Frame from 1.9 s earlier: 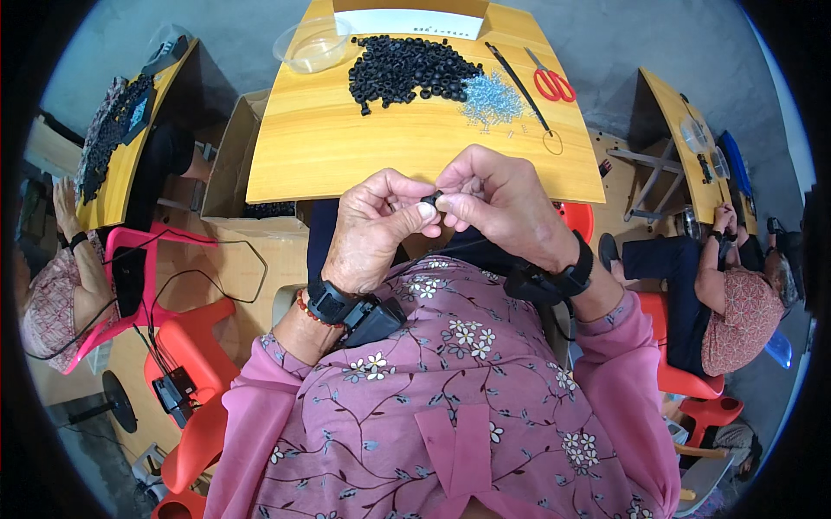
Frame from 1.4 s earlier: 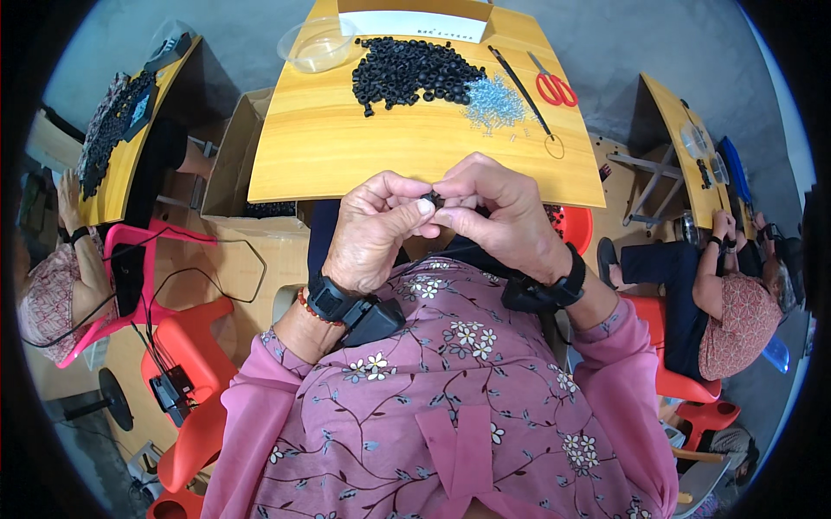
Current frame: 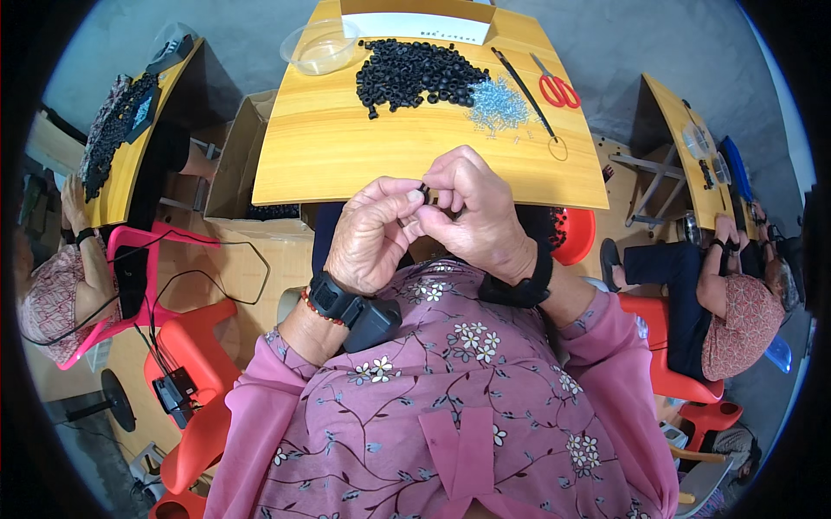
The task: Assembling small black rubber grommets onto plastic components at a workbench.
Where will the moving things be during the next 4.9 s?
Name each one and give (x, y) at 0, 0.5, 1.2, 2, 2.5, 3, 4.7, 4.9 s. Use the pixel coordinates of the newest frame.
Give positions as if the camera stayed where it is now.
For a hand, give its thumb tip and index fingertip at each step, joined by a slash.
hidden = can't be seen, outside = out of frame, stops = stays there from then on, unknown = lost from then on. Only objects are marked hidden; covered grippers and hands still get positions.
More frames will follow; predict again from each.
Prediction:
small round black plastic part: (425, 192) (432, 208) (435, 199) (435, 211) (440, 208) (440, 214) hidden hidden
left hand: (405, 197)/(413, 186) (421, 197)/(429, 201) (414, 196)/(427, 195) (425, 205)/(429, 216) (420, 198)/(431, 209) (424, 211)/(433, 222) (284, 122)/(281, 117) (335, 118)/(333, 116)
right hand: (425, 212)/(434, 185) (431, 224)/(440, 199) (432, 219)/(443, 197) (433, 231)/(443, 214) (440, 222)/(455, 206) (442, 231)/(450, 211) (521, 139)/(526, 139) (520, 145)/(524, 146)

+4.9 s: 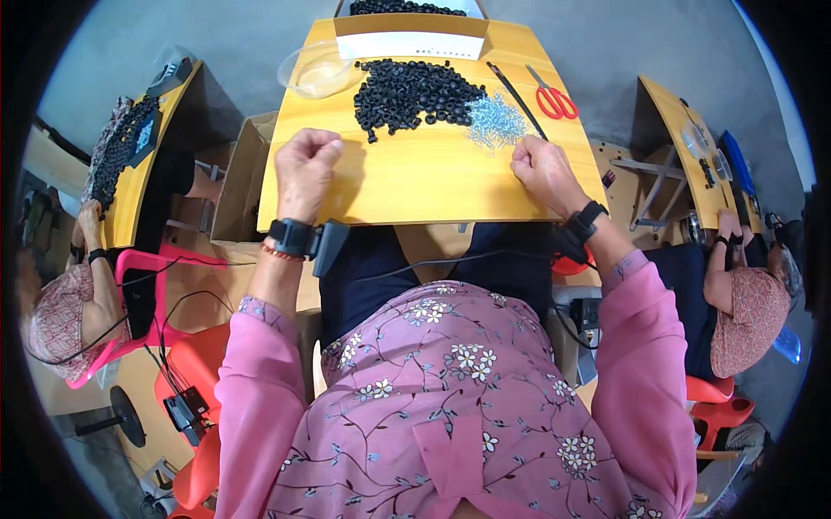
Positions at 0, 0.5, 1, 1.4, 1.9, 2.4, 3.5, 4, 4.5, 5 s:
small round black plastic part: hidden hidden (426, 126) (419, 160) (417, 173) (420, 205) (428, 215) (415, 205) (401, 198) (397, 196)
tiny metal spring: hidden hidden hidden hidden (525, 196) (442, 200) hidden hidden hidden hidden
left hand: (336, 143)/(334, 140) (391, 140)/(402, 117) (417, 138)/(425, 122) (414, 162)/(424, 156) (411, 166)/(425, 163) (408, 205)/(415, 189) (420, 212)/(423, 200) (409, 204)/(416, 196) (391, 196)/(398, 188) (387, 194)/(394, 186)
right hand: (520, 161)/(523, 161) (509, 180)/(512, 176) (504, 181)/(509, 178) (510, 188)/(512, 184) (499, 201)/(497, 195) (451, 204)/(444, 194) (446, 225)/(440, 217) (714, 472)/(718, 490) unknown

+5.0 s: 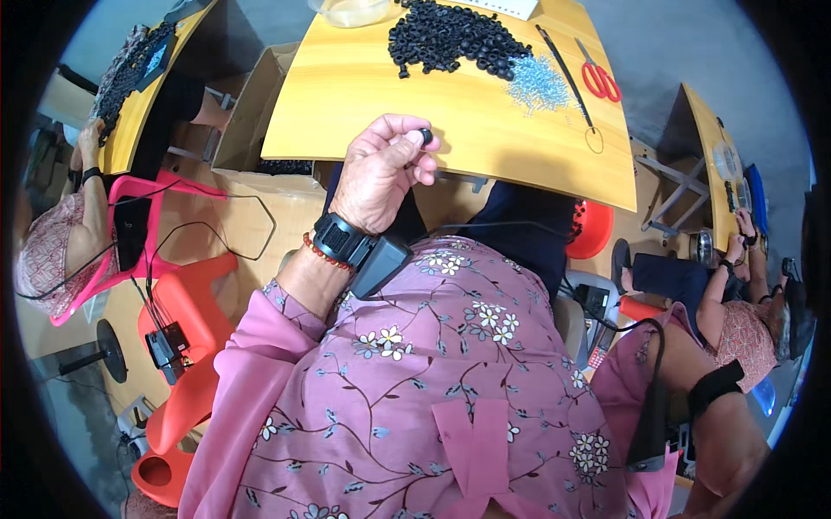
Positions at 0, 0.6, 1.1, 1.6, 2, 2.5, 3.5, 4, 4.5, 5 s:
small round black plastic part: (425, 136) (400, 122) (402, 127) (402, 128) (406, 128) (405, 129) (409, 128) (420, 125) (415, 128) (410, 128)
left hand: (413, 132)/(422, 126) (390, 121)/(398, 112) (396, 126)/(402, 116) (394, 126)/(402, 117) (399, 127)/(405, 118) (397, 127)/(405, 118) (403, 126)/(408, 118) (410, 125)/(415, 118) (410, 126)/(414, 119) (403, 126)/(408, 117)
right hand: (711, 445)/(719, 458) (718, 473)/(721, 481) (720, 427)/(722, 441) (724, 419)/(724, 432) (720, 394)/(722, 409) (721, 429)/(720, 441) (719, 433)/(717, 438) (696, 388)/(699, 399) unknown

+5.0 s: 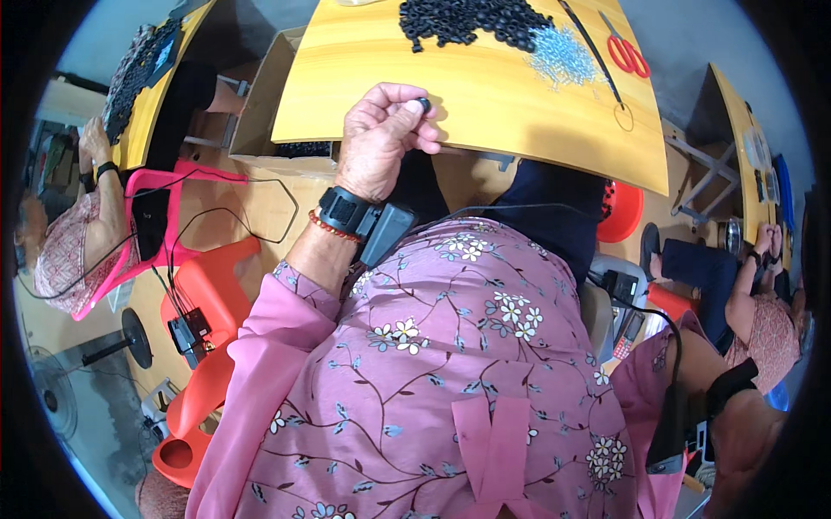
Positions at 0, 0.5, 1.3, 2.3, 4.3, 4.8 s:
small round black plastic part: (423, 105) (422, 105) (419, 106) (399, 91) (424, 105) (430, 107)
small black plug insert: hidden hidden hidden hidden (478, 86) (449, 94)
left hand: (415, 103)/(421, 94) (411, 106)/(417, 96) (412, 105)/(419, 95) (396, 89)/(401, 75) (423, 107)/(429, 93) (429, 110)/(428, 100)
right hand: (752, 416)/(759, 420) (757, 254)/(765, 219) (746, 253)/(759, 222) (590, 143)/(581, 139) (488, 89)/(488, 86) (460, 92)/(446, 87)

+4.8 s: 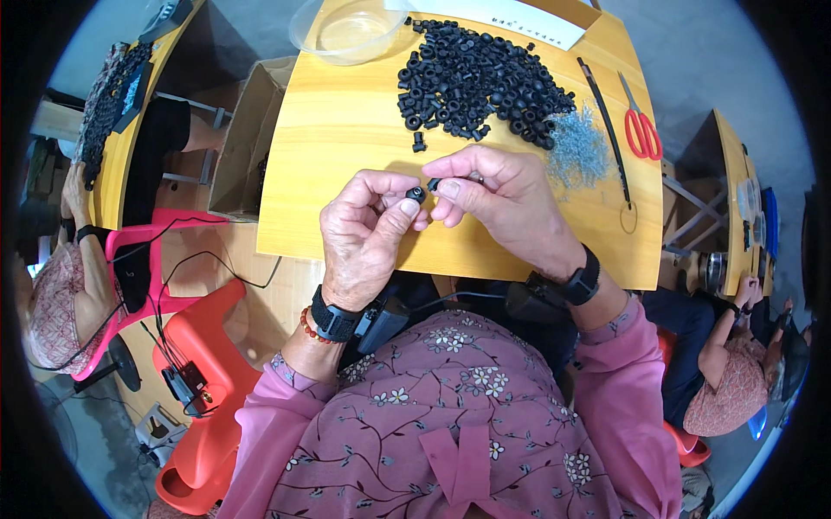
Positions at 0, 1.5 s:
small black plug insert: (435, 184) (425, 198)

